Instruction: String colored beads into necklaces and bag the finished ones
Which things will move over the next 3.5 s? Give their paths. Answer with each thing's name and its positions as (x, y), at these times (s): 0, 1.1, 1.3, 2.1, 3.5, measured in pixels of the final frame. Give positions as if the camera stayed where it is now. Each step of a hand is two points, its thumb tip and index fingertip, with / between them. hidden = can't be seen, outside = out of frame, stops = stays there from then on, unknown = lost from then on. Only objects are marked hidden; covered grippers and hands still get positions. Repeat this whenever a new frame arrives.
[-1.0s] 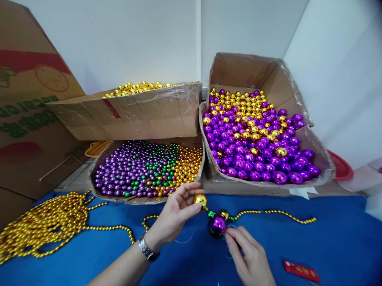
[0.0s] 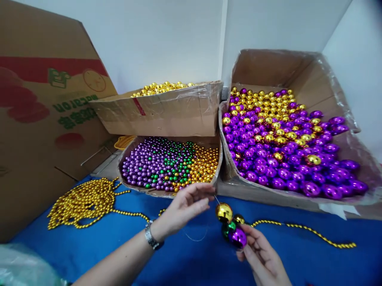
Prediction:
multicolored bead necklace: (236, 228) (239, 227) (240, 228) (240, 234) (241, 218)
long beading needle: (217, 200) (212, 196) (213, 197) (244, 259) hidden
medium gold bead: (224, 213) (217, 207) (218, 207) (239, 266) hidden
left hand: (208, 201)/(212, 187) (206, 185)/(210, 182) (210, 188)/(214, 185) (245, 262)/(247, 264) (223, 230)/(227, 232)
right hand: (246, 244)/(240, 227) (251, 243)/(245, 229) (253, 246)/(247, 230) (266, 282)/(251, 259) outside

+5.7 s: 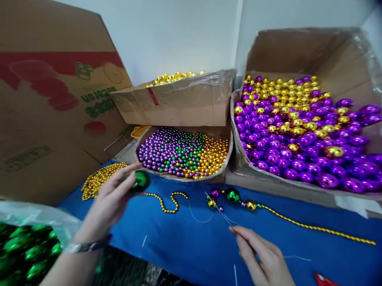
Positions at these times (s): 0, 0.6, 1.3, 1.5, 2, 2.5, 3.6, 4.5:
long beading needle: (218, 210) (221, 212) (222, 213) (223, 209) (225, 213) (226, 218) (216, 200) (224, 194)
large green bead: (140, 181) (193, 187) (195, 188) (196, 188) (197, 190) (212, 201) (228, 216) (232, 210)
left hand: (142, 173)/(149, 165) (188, 178)/(197, 177) (194, 183)/(198, 175) (205, 197)/(199, 175) (204, 199)/(204, 178) (212, 206)/(212, 185) (206, 169)/(209, 168) (213, 175)/(216, 174)
right hand: (240, 244)/(231, 232) (241, 241)/(232, 231) (245, 240)/(235, 230) (247, 239)/(237, 226) (252, 239)/(240, 224) (240, 237)/(231, 226) (246, 235)/(237, 227) (249, 232)/(242, 225)

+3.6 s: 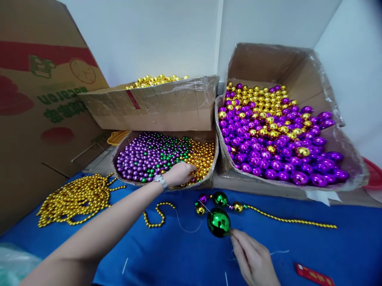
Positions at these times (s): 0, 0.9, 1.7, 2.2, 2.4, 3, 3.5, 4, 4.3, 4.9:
long beading needle: (206, 208) (214, 201) (221, 216) (244, 200) (252, 197) (238, 198) (229, 205) (228, 213) (225, 214) (222, 217)
large green bead: (218, 223) (222, 216) (222, 223) (236, 226) (241, 226) stops
small gold bead: hidden (204, 186) (219, 210) hidden hidden hidden hidden hidden hidden hidden
medium magenta bead: hidden hidden hidden hidden hidden (226, 172) (213, 183) (215, 198) (211, 199) (209, 204)
left hand: (194, 176)/(197, 175) (202, 183)/(205, 181) (220, 209)/(219, 208) (253, 178)/(257, 184) (267, 160)/(266, 156) (230, 174)/(230, 163) (217, 188)/(217, 174) (223, 207)/(218, 189) (220, 210)/(213, 192) (215, 215)/(214, 194)
right hand: (237, 242)/(228, 234) (240, 239)/(232, 232) (237, 237)/(233, 236) (246, 219)/(235, 214) (254, 219)/(242, 214) (257, 233)/(248, 219) (251, 236)/(243, 221) (247, 234)/(237, 222) (245, 236)/(234, 224) (237, 237)/(228, 229)

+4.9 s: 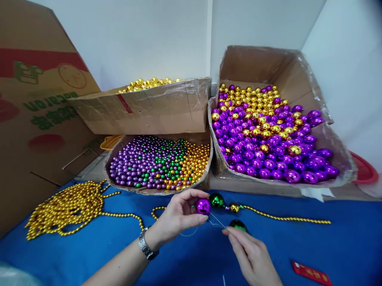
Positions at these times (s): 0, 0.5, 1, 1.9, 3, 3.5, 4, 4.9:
long beading needle: (218, 220) (217, 222) (213, 207) (212, 203) hidden (240, 185) (218, 191) (208, 194)
medium magenta bead: (203, 207) (203, 209) (225, 222) (224, 218) hidden (253, 210) (233, 213) (224, 225)
small green bead: hidden hidden hidden (201, 188) hidden (246, 198) (224, 201) (220, 215)
medium gold bead: hidden hidden hidden hidden hidden (239, 149) (211, 174) (212, 202)
left hand: (208, 219)/(208, 197) (207, 219)/(204, 200) (177, 173)/(180, 173) (201, 185)/(205, 184) (270, 133)/(271, 126) (242, 146)/(245, 141) (214, 173)/(215, 165) (217, 210)/(213, 188)

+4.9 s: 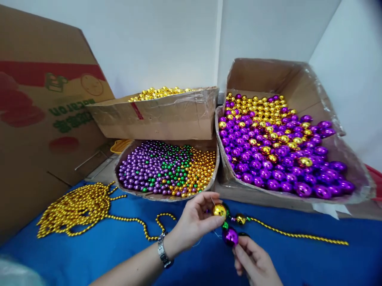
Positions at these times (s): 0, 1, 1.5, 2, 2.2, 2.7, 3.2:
long beading needle: (214, 203) (205, 208) (203, 204) (203, 205) (202, 209) (223, 233) (230, 215)
medium magenta bead: (230, 237) (229, 241) (228, 235) (229, 236) (226, 238) (225, 255) (247, 267)
small green bead: (226, 226) (222, 231) (220, 224) (220, 226) (217, 228) hidden hidden
medium gold bead: (220, 212) (214, 220) (210, 212) (210, 215) (208, 216) (222, 246) (241, 258)
right hand: (235, 244)/(230, 247) (236, 244)/(229, 248) (238, 240)/(231, 242) (239, 243)/(233, 244) (235, 245)/(230, 242) (238, 253)/(230, 243) (248, 240)/(238, 239)

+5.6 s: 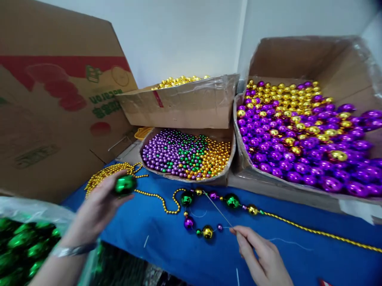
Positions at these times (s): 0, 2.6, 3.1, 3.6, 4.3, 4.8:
long beading needle: (218, 210) (242, 200) (217, 215) (229, 214) (230, 213) (231, 216)
large green bead: (125, 185) hidden hidden (204, 196) (210, 203) (206, 196)
right hand: (238, 240)/(229, 231) (271, 232)/(259, 229) (247, 245)/(235, 239) (260, 251)/(247, 241) stops

